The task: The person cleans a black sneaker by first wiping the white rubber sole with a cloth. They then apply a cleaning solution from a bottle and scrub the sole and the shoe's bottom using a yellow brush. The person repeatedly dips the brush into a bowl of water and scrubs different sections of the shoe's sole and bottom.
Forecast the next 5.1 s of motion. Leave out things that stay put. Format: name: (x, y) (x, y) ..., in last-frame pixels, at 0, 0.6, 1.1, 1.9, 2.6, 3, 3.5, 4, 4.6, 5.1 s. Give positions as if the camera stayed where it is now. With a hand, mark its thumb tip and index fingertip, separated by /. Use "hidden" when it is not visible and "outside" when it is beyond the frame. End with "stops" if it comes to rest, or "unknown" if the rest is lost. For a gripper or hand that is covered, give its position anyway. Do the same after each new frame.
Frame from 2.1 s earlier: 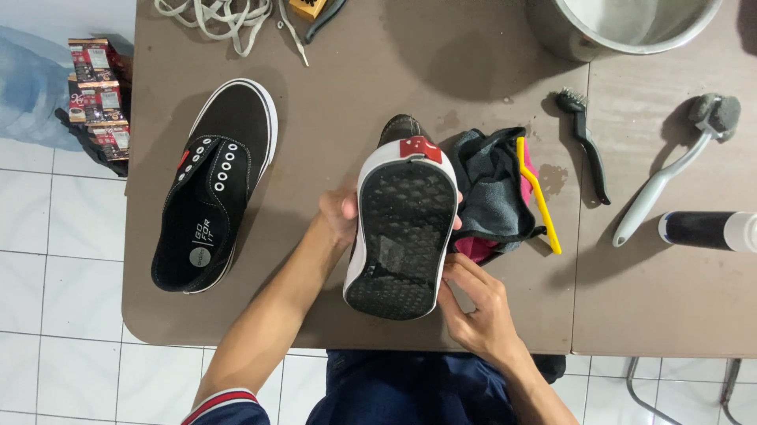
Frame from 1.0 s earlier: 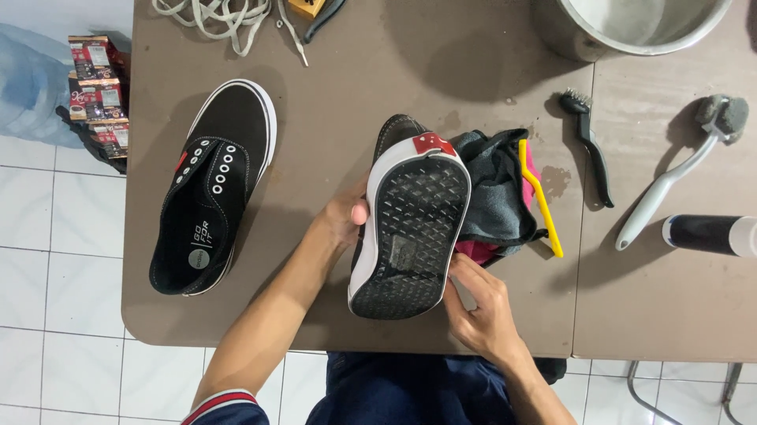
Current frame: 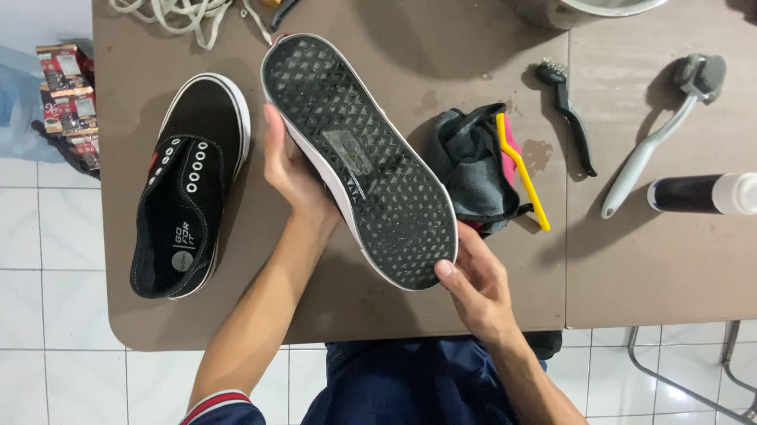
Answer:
black sneaker with white sole: (360, 165) (432, 271) (425, 236) (425, 232) (421, 245) (441, 250) (397, 164) (401, 141) (379, 170) (430, 208)
gray and pink cloth: (471, 168) (471, 168) (471, 168) (471, 168) (471, 168) (471, 168) (468, 160) (459, 171) (515, 185) (524, 180)
yellow brush: (522, 168) (522, 168) (522, 168) (522, 168) (522, 168) (522, 170) (553, 130) stops
left hand: (264, 100)/(315, 80) (431, 211)/(472, 209) (403, 151)/(456, 180) (430, 155)/(458, 176) (451, 200)/(434, 202) (455, 241)/(453, 189) (397, 147)/(389, 109) (385, 134)/(378, 106) (334, 133)/(378, 120) (412, 193)/(437, 148)
right hand: (442, 259)/(439, 214) (533, 234)/(505, 210) (534, 130)/(522, 123) (551, 161)/(564, 136) (521, 179)/(533, 163) (500, 206)/(506, 192) (462, 188)/(465, 187) (423, 202)/(407, 200) (592, 193)/(628, 173) (515, 204)/(490, 159)

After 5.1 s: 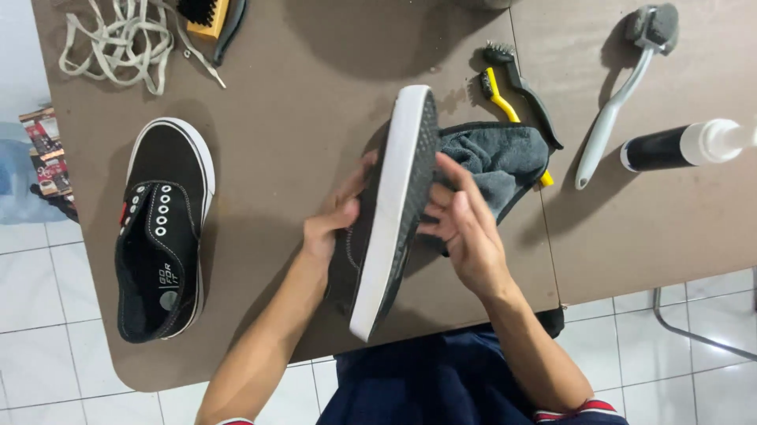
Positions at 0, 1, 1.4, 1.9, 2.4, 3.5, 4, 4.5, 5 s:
black sneaker with white sole: (384, 215) (369, 222) (368, 241) (398, 265) (394, 270) (379, 251) (389, 245) (393, 254) (404, 268)
yellow brush: (511, 114) (511, 114) (511, 114) (511, 114) (511, 114) (511, 114) (511, 114) (503, 110) (470, 163)
black and white pump bottle: (685, 145) (685, 145) (691, 151) (478, 221) (448, 225) (675, 151) (685, 159) stops
left hand: (360, 205)/(383, 154) (320, 225)/(359, 172) (304, 172)/(400, 174) (370, 210)/(422, 221) (376, 209)/(432, 220) (335, 158)/(426, 179) (355, 159)/(419, 181) (375, 161)/(426, 173) (385, 190)/(422, 189)
right hand: (463, 198)/(438, 156) (601, 197)/(672, 205) (675, 130)/outside (457, 229)/(450, 189) (438, 234)/(410, 209) (660, 126)/(746, 118) (675, 133)/outside (506, 111)/(514, 107) (443, 162)/(414, 173)

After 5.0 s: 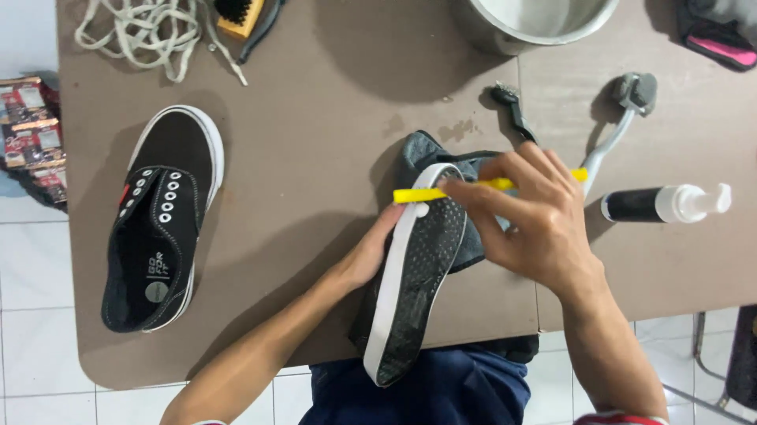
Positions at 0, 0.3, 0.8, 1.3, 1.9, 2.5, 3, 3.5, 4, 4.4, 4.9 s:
yellow brush: (494, 184) (503, 199) (487, 212) (471, 220) (513, 168) (500, 178) (499, 175) (511, 162) (513, 164) (490, 191) (473, 206)
left hand: (400, 201)/(431, 205) (403, 200)/(438, 220) (401, 208)/(426, 230) (399, 205)/(419, 230) (399, 206)/(421, 229) (397, 203)/(414, 226) stops
right hand: (469, 180)/(444, 186) (477, 197)/(463, 193) (466, 211)/(456, 204) (450, 220)/(445, 223) (467, 188)/(459, 192) (454, 203)/(447, 204) (450, 211)/(457, 205) (453, 208)/(466, 197) (457, 197)/(467, 193) (458, 198)/(467, 197) (443, 214)/(459, 216)

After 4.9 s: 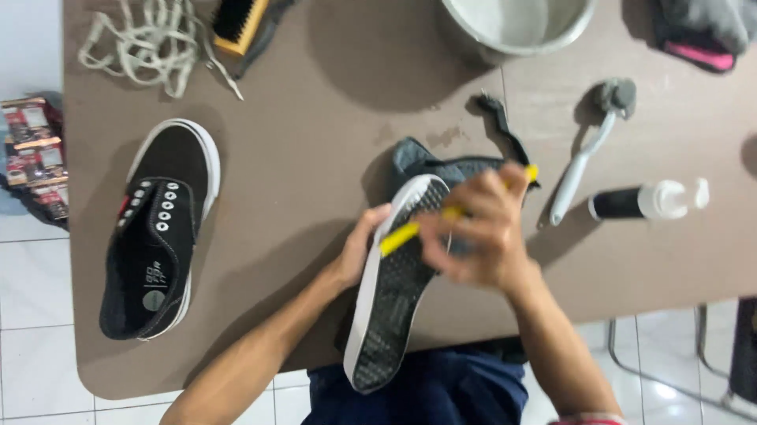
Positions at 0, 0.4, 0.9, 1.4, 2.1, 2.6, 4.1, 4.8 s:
yellow brush: (457, 211) (482, 179) (485, 175) (488, 175) (605, 20) (539, 10) (476, 165) (476, 178)
left hand: (394, 199)/(403, 234) (394, 203)/(409, 234) (390, 205)/(406, 227) (397, 199)/(408, 237) (385, 210)/(407, 235) (384, 210)/(413, 243) (398, 204)/(414, 202) (399, 205)/(419, 209)
right hand: (428, 220)/(444, 221) (434, 214)/(446, 209) (434, 209)/(447, 206) (440, 205)/(452, 203) (571, 11)/(573, 41) (530, 17)/(504, 3) (438, 192)/(439, 189) (438, 204)/(446, 208)

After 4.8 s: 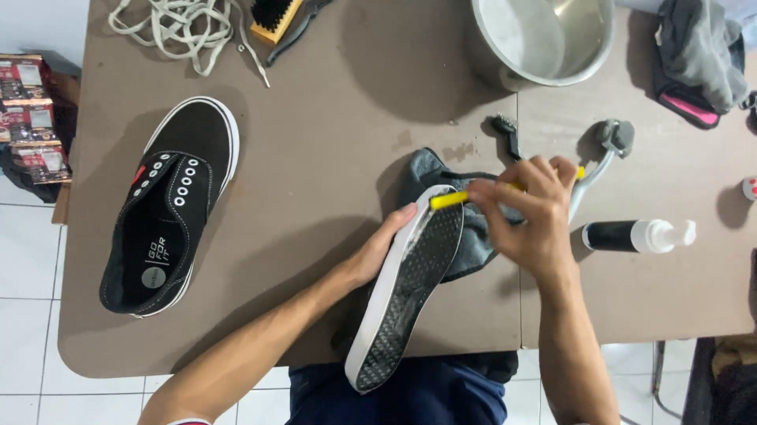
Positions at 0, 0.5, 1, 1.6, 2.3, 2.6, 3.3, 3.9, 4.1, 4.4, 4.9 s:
yellow brush: (506, 188) (502, 200) (509, 186) (489, 217) (506, 192) (502, 200) (492, 213) (486, 226) (494, 214) (506, 209) (516, 192)
left hand: (426, 205)/(436, 213) (428, 205)/(437, 237) (428, 206)/(435, 248) (426, 209)/(437, 222) (429, 203)/(433, 247) (428, 203)/(431, 244) (441, 198)/(437, 248) (415, 213)/(431, 250) (420, 213)/(435, 247) (418, 211)/(427, 248) (430, 206)/(430, 247)
right hand: (466, 209)/(472, 213) (456, 218)/(464, 227) (470, 198)/(475, 205) (454, 221)/(460, 222) (464, 209)/(469, 216) (454, 219)/(470, 227) (449, 232)/(458, 235) (439, 245)/(437, 251) (450, 226)/(446, 235) (453, 225)/(468, 241) (472, 206)/(480, 211)

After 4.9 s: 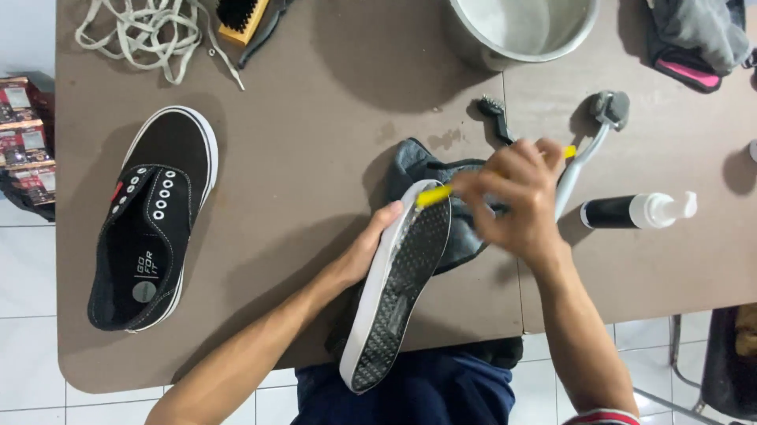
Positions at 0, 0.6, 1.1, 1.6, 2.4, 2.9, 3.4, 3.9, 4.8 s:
yellow brush: (496, 175) (503, 167) (496, 180) (471, 198) (465, 207) (489, 186) (499, 181) (474, 192) (475, 187)
left hand: (411, 196)/(416, 238) (416, 192)/(419, 244) (421, 189)/(425, 241) (416, 195)/(420, 243) (414, 189)/(419, 238) (417, 190)/(420, 236) (415, 187)/(418, 233) (412, 183)/(416, 227) (412, 176)/(418, 222)
right hand: (451, 193)/(460, 198) (460, 187)/(470, 196) (458, 190)/(473, 204) (445, 202)/(457, 210) (434, 204)/(450, 217) (442, 203)/(456, 214) (456, 186)/(463, 192) (439, 183)/(453, 206) (445, 171)/(458, 204)

